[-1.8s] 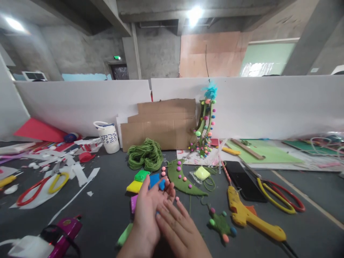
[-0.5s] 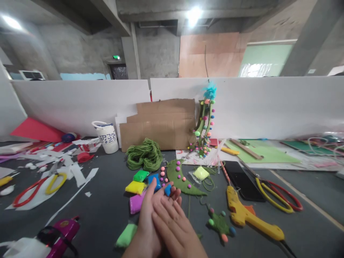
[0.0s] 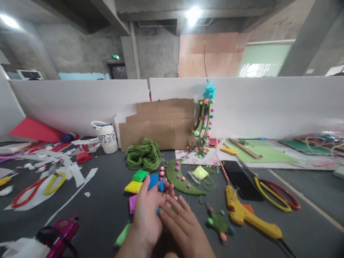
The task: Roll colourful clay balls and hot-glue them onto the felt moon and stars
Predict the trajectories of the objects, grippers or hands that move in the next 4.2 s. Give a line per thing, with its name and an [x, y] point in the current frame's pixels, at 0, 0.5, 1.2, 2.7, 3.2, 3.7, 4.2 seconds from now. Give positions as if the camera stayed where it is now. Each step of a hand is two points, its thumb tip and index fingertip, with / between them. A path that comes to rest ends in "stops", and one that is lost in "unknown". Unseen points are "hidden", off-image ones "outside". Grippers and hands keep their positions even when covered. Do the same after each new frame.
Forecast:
larger blue clay ball: [162, 186] [166, 187] [164, 187] [164, 187] [164, 185] [154, 180] [140, 173]
left hand: [155, 179]/[166, 182] [155, 179]/[167, 183] [157, 180]/[170, 183] [155, 178]/[168, 180] [156, 178]/[168, 180] [153, 178]/[158, 174] [139, 172]/[142, 169]
right hand: [160, 253]/[155, 215] [160, 257]/[157, 209] [161, 256]/[154, 216] [161, 249]/[158, 211] [162, 244]/[159, 213] [184, 196]/[180, 198] [170, 205]/[166, 203]

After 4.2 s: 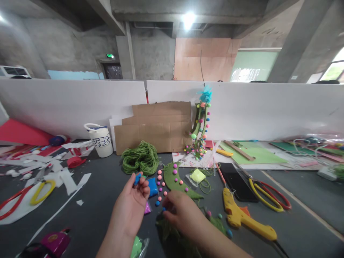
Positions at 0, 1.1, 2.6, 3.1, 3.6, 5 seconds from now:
larger blue clay ball: [138, 179] [146, 179] [198, 209] [188, 203] [191, 210] [193, 211]
left hand: [137, 178]/[140, 175] [149, 178]/[151, 178] [192, 203]/[191, 212] [186, 200]/[187, 195] [193, 205]/[193, 202] [194, 207]/[192, 210]
right hand: [169, 211]/[165, 210] [181, 196]/[177, 198] [200, 205]/[197, 207] [195, 210]/[191, 208] [194, 216]/[194, 207] [193, 212]/[192, 216]

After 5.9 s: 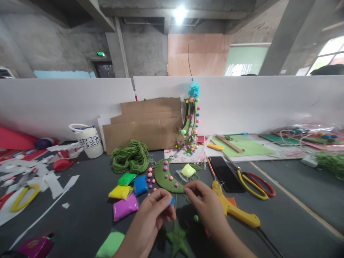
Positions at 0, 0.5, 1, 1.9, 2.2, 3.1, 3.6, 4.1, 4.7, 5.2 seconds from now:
larger blue clay ball: [172, 201] [172, 192] [152, 183] [132, 175] [137, 176] hidden hidden hidden hidden hidden
small blue clay piece: hidden hidden [179, 188] [145, 215] [145, 214] hidden hidden hidden hidden hidden
left hand: [171, 195]/[172, 201] [163, 189]/[174, 188] [151, 187]/[153, 183] [131, 178]/[132, 175] [136, 179]/[137, 177] [158, 187]/[168, 188] [145, 200]/[142, 189] [141, 183]/[155, 174] [136, 185]/[157, 173] [134, 182]/[158, 173]
right hand: [186, 191]/[184, 194] [160, 230]/[152, 232] [182, 190]/[177, 188] [155, 213]/[147, 218] [150, 209]/[145, 214] [154, 219]/[145, 219] outside/[142, 200] [136, 248]/[142, 200] [130, 244]/[128, 211] [132, 244]/[128, 214]

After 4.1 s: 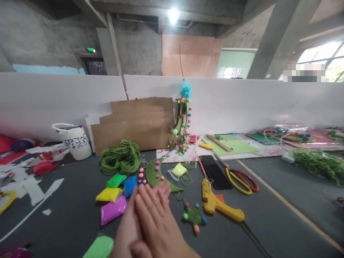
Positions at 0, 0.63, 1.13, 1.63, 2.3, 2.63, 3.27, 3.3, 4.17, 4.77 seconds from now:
larger blue clay ball: hidden hidden hidden hidden hidden hidden [142, 209] [143, 210] [143, 218] [143, 212]
left hand: [130, 185]/[146, 174] [125, 187]/[147, 174] [123, 184]/[148, 173] [126, 183]/[150, 172] [126, 182]/[152, 176] [128, 182]/[147, 170] [149, 190]/[151, 180] [151, 191]/[153, 181] [139, 182]/[151, 176] [144, 188]/[149, 183]
right hand: [122, 252]/[130, 202] [116, 248]/[115, 214] [118, 248]/[115, 218] outside/[124, 207] outside/[121, 212] outside/[124, 207] [147, 217]/[147, 184] [146, 220]/[146, 185] outside/[132, 198] [137, 232]/[140, 189]

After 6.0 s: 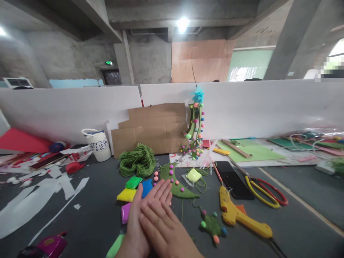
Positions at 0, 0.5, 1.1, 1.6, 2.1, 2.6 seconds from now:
larger blue clay ball: [156, 210] [159, 208] [180, 192] [188, 184] [157, 213] hidden
left hand: [147, 184]/[162, 174] [148, 181]/[162, 174] [158, 184]/[159, 183] unknown
right hand: [147, 255]/[144, 212] [160, 224]/[156, 203] [180, 196]/[178, 191] [186, 186]/[187, 182] [164, 210]/[155, 205] [149, 221]/[142, 211]

